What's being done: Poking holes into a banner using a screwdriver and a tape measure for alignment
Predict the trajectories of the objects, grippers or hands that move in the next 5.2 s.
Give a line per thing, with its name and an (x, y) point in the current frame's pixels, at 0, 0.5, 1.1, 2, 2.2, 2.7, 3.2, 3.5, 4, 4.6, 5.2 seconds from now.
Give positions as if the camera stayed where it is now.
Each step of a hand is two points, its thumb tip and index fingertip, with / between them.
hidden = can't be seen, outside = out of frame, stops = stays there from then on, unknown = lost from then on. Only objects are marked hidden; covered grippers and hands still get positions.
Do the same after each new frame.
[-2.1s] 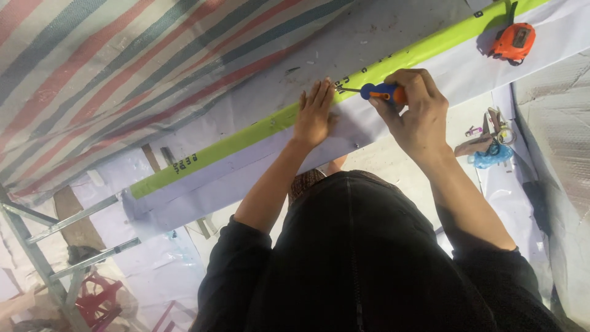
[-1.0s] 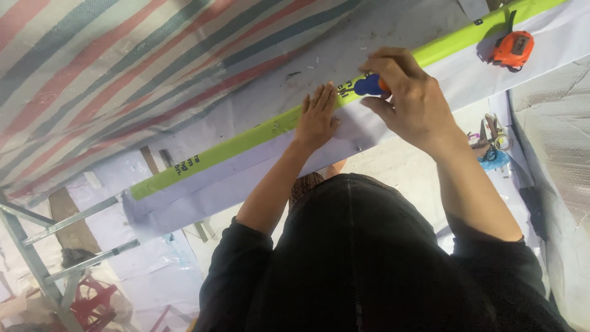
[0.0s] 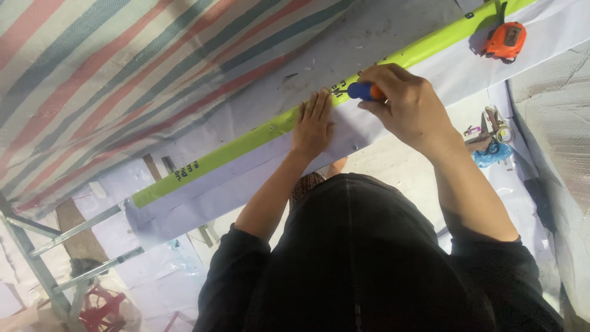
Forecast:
blue and orange screwdriver: (363, 90) (366, 91) (360, 94) (365, 105) (371, 113) (449, 163) outside outside outside outside outside
orange tape measure: (506, 41) (506, 41) (506, 41) (506, 41) (506, 41) (506, 41) (506, 41) (516, 36) (450, 68) (452, 63) (452, 63)
lime green and white banner: (361, 79) (361, 79) (361, 79) (361, 79) (361, 79) (361, 79) (361, 79) (361, 79) (361, 79) (361, 79) (405, 71)
left hand: (332, 126)/(330, 97) (332, 127)/(333, 100) (332, 126)/(333, 102) (332, 125)/(333, 104) (329, 129)/(333, 108) (326, 145)/(329, 122) (459, 122)/(455, 86) (515, 65)/(525, 14) (461, 73)/(455, 48) outside outside
right hand: (362, 103)/(359, 80) (367, 99)/(369, 76) (356, 96)/(365, 85) (361, 109)/(372, 95) (370, 120)/(385, 106) (450, 171)/(474, 172) outside outside outside outside outside

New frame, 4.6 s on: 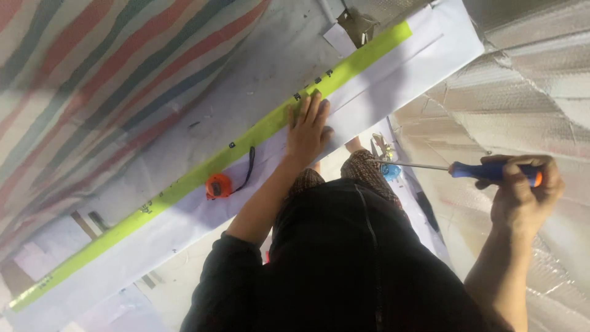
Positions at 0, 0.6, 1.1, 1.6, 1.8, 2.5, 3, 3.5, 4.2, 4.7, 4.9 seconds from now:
blue and orange screwdriver: (464, 171) (515, 73) (434, 87) (367, 99) (383, 83) (382, 81) (388, 85) (385, 89) stops
lime green and white banner: (221, 166) (234, 157) (239, 154) stops
left hand: (332, 132)/(327, 102) (317, 112)/(321, 109) (316, 110)/(319, 104) (323, 115)/(326, 111) (323, 114)/(325, 111) (381, 99)/(378, 80) (378, 94)/(384, 89) (378, 109)/(382, 90) (369, 88)/(363, 80) (368, 79)/(367, 85) (369, 82)/(367, 86)
right hand: (504, 166)/(510, 164) (534, 38)/(552, 14) (426, 67)/(423, 49) (371, 109)/(363, 94) (398, 55)/(397, 39) (404, 40)/(402, 39) (396, 47)/(388, 43) (383, 46)/(384, 49) (413, 54)/(410, 45) (397, 57)/(395, 55) (382, 50)/(380, 54)

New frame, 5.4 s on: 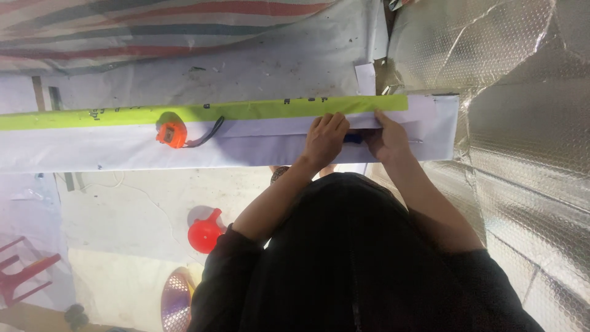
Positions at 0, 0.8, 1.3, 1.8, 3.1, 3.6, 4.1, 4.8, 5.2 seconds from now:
blue and orange screwdriver: (355, 138) (357, 134) (355, 150) (209, 130) (189, 150) stops
left hand: (347, 127)/(343, 129) (343, 126)/(345, 127) (338, 155)/(346, 146) (214, 152)/(204, 141) (350, 129)/(351, 133) (350, 130)/(350, 135) (347, 133)/(350, 135) (372, 136)/(376, 134) (371, 141)/(374, 140)
right hand: (374, 108)/(370, 110) (374, 148)/(376, 135) (370, 142)/(371, 133) (401, 129)/(408, 114) (395, 131)/(395, 117) (397, 131)/(392, 121) (399, 127)/(391, 118) (397, 130)/(394, 127) (414, 110)/(414, 106)

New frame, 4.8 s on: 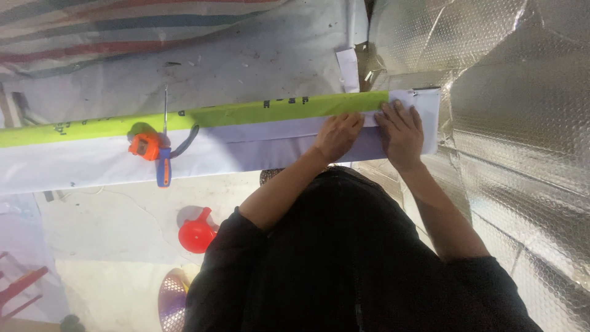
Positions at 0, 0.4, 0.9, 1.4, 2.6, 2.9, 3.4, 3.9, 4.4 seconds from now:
left hand: (355, 127)/(359, 124) (354, 132)/(358, 131) (355, 136)/(357, 134) (357, 139)/(359, 133) (323, 140)/(326, 127) (319, 132)/(322, 132) (319, 139)/(320, 137) (336, 134)/(340, 123) (337, 136)/(340, 124)
right hand: (381, 119)/(377, 116) (396, 97)/(397, 93) (384, 100)/(386, 98) (373, 100)/(374, 100) (394, 125)/(386, 118) (397, 124)/(390, 119) (359, 121)/(359, 121) (361, 121)/(359, 120) (353, 123)/(353, 120)

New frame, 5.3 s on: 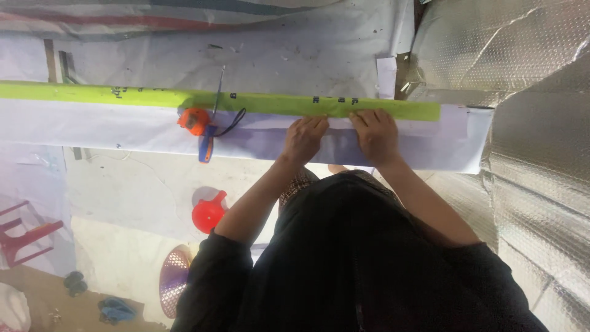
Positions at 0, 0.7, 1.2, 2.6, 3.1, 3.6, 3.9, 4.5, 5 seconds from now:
left hand: (320, 126)/(325, 126) (289, 127)/(296, 121) (289, 130)/(297, 120) (300, 127)/(310, 118) (315, 131)/(321, 126) (321, 128)/(324, 126) (350, 132)/(356, 122) stops
right hand: (354, 122)/(352, 118) (338, 116)/(336, 113) (299, 105)/(298, 90) (330, 104)/(335, 95) (348, 107)/(354, 98) (359, 108)/(366, 98) (360, 110)/(366, 96) (384, 112)/(391, 97) (399, 111)/(399, 96)

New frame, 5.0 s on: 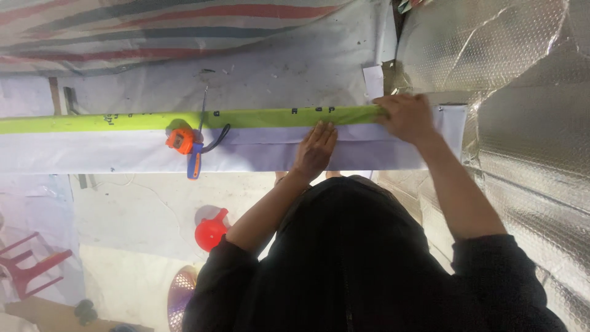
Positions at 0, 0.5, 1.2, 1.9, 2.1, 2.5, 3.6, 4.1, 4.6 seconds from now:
orange tape measure: (181, 140) (181, 140) (181, 140) (181, 140) (181, 140) (181, 140) (181, 140) (181, 140) (181, 128)
lime green and white banner: (217, 123) (219, 121) (218, 124) (218, 123) (219, 124) (219, 125) (206, 114) (208, 117) (189, 111)
left hand: (331, 140)/(336, 132) (362, 143)/(371, 129) (359, 148)/(368, 130) (358, 148)/(367, 129) (360, 145)/(368, 130) (361, 149)/(368, 133) (230, 139)/(230, 126) (251, 112)/(256, 105) (188, 140)/(181, 120)
right hand: (376, 116)/(375, 101) (388, 119)/(390, 101) (424, 114)/(427, 102) (432, 119)/(435, 101) (433, 121)/(437, 99) (430, 116)/(440, 102) (301, 111)/(298, 93) (272, 110)/(273, 103) (241, 113)/(244, 97)

